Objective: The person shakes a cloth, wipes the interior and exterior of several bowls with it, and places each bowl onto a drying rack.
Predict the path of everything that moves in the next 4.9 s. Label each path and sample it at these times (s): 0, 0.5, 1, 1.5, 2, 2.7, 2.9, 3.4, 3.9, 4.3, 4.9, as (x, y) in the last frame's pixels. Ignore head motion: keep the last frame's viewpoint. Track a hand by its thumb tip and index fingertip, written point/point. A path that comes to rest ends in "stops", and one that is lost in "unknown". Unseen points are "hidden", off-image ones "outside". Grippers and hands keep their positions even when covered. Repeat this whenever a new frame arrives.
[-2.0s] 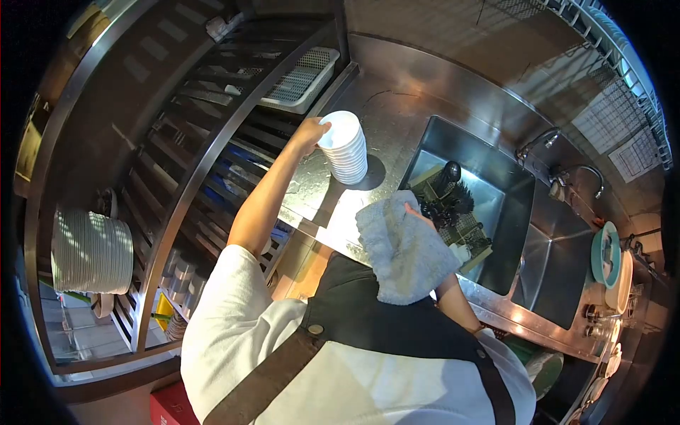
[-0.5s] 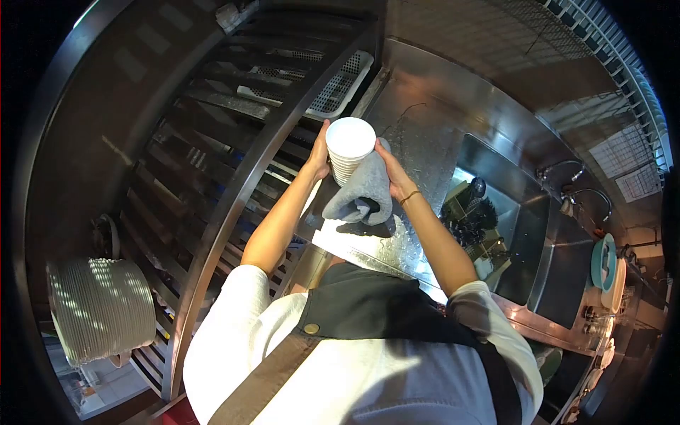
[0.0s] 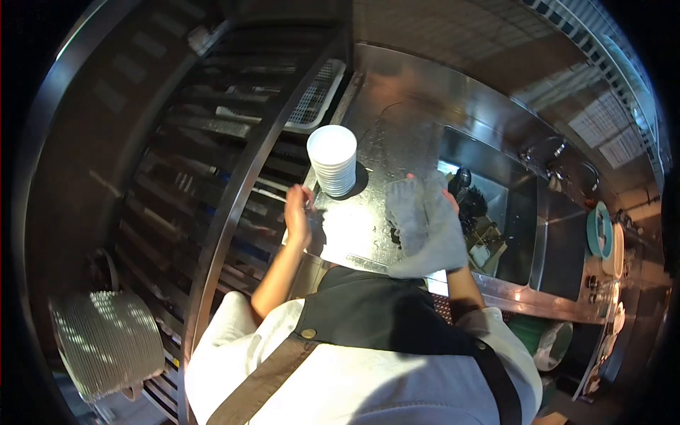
blue-gray cloth: (427, 226) (444, 232) (483, 238) (522, 274) (510, 264) (489, 264) (450, 287) (344, 330) (400, 283) (425, 234) (443, 244)
left hand: (298, 182)/(313, 184) (448, 193)/(445, 180) (469, 223)/(468, 197) (553, 230)/(555, 200) (479, 236)/(479, 223) (496, 268)/(500, 251) (480, 327)/(474, 348) (308, 406)/(299, 405) (243, 353)/(210, 342) (288, 286)/(277, 274) (303, 288)/(269, 266)
right hand: (439, 185)/(414, 176) (487, 220)/(475, 191) (517, 231)/(521, 208) (540, 256)/(543, 237) (540, 272)/(553, 224) (515, 265)/(525, 241) (490, 264)/(481, 254) (453, 195)/(439, 184) (522, 123)/(518, 116) (511, 125)/(504, 121) (528, 112)/(526, 98)

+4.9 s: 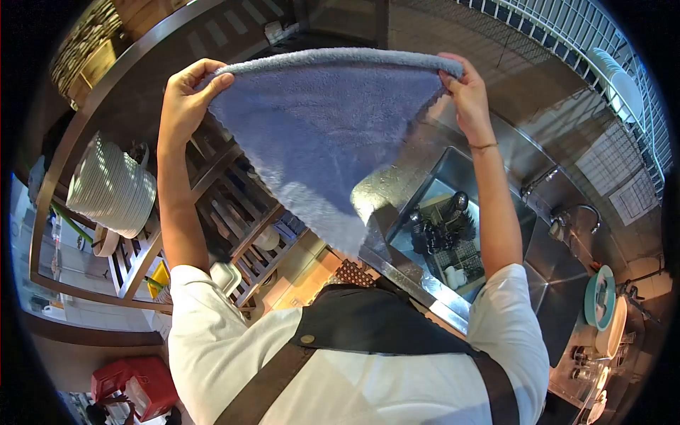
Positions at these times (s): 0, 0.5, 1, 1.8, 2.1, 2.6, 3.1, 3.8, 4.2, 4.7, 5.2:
blue-gray cloth: (327, 127) (351, 99) (363, 95) (409, 79) (435, 89) (474, 90) (466, 98) (379, 79) (393, 98) (450, 98) (478, 113)
left hand: (231, 76)/(228, 74) (237, 45)/(236, 47) (259, 31)/(250, 32) (311, 6)/(311, 5) (343, 8)/(344, 8) outside outside outside outside outside/(384, 5) (404, 10)/(408, 16)
right hand: (440, 73)/(436, 62) (470, 57)/(465, 51) (485, 51)/(480, 45) (530, 58)/(529, 50) (539, 78)/(541, 66) (575, 93)/(574, 81) (583, 115)/(580, 110) (440, 123)/(437, 124) (492, 123)/(482, 126) (540, 124)/(535, 120) (574, 129)/(574, 107)

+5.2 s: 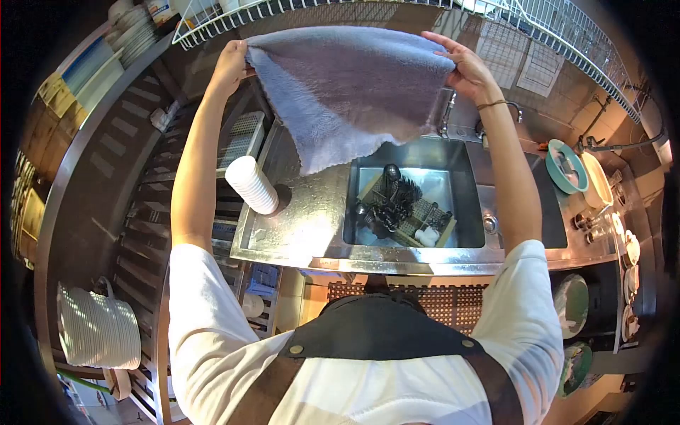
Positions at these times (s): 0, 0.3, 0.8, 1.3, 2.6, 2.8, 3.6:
blue-gray cloth: (351, 90) (333, 75) (342, 72) (338, 64) (345, 112) (348, 194) (330, 59)
left hand: (251, 43)/(256, 46) (243, 21)/(256, 20) (234, 21)/(244, 15) (231, 20)/(235, 13) (241, 81)/(278, 84) (280, 150)/(296, 142) (209, 55)/(207, 33)
right hand: (438, 48)/(428, 32) (437, 31)/(427, 20) (446, 18)/outside (438, 11)/outside (448, 67)/(422, 74) (405, 161)/(391, 142) (452, 17)/outside

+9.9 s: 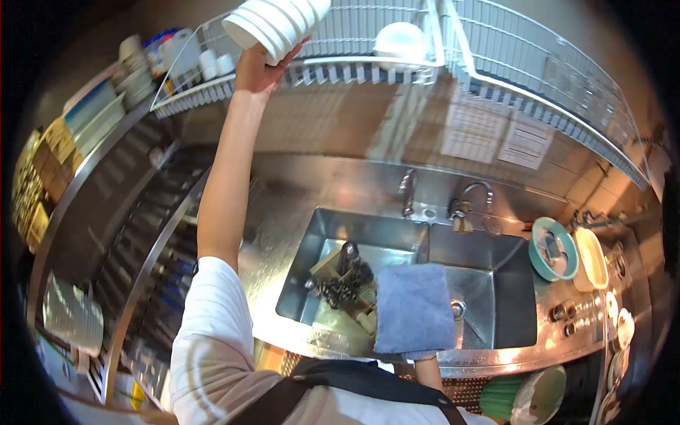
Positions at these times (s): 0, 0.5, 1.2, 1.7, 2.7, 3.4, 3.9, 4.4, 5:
blue-gray cloth: hidden (292, 273) (215, 298) (227, 291) (394, 326) (404, 310) (409, 303) (409, 297) (407, 298)
short stack of white bowls: (276, 21) (236, 257) (198, 281) (202, 280) hidden hidden hidden hidden hidden
left hand: (274, 32)/(281, 21) (231, 257)/(237, 249) (203, 284)/(204, 283) (201, 280)/(202, 280) (338, 44)/(334, 32) (393, 43)/(385, 16) (408, 23)/(401, 18) (402, 31)/(406, 21) (399, 27)/(407, 22)

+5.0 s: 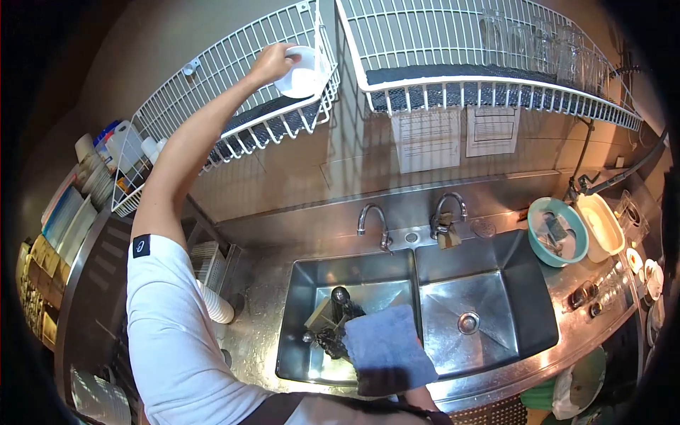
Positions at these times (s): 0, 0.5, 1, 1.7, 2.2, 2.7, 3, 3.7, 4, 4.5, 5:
blue-gray cloth: (388, 350) (389, 355) (388, 353) (349, 323) (340, 337) (325, 328) (294, 298) (262, 356) (288, 363) (278, 360) (289, 358)
short stack of white bowls: (301, 72) (298, 78) (260, 72) (249, 102) (246, 105) (230, 88) (147, 103) (236, 333) (261, 350) (259, 344) (234, 345)
left hand: (292, 59)/(301, 49) (299, 57)/(309, 49) (251, 65)/(269, 41) (250, 87)/(259, 71) (244, 90)/(255, 73) (228, 82)/(230, 73) (150, 105)/(163, 91) (231, 338)/(243, 328) (250, 349)/(257, 345) (250, 347)/(250, 339) (225, 347)/(229, 341)
right hand: (402, 344)/(392, 340) (398, 347)/(387, 342) (403, 335)/(389, 328) (368, 306)/(351, 297) (370, 340)/(353, 331) (371, 315)/(339, 292) (349, 286)/(305, 255) (244, 339)/(248, 307) (274, 339)/(271, 346) (269, 328)/(253, 336) (294, 324)/(281, 324)

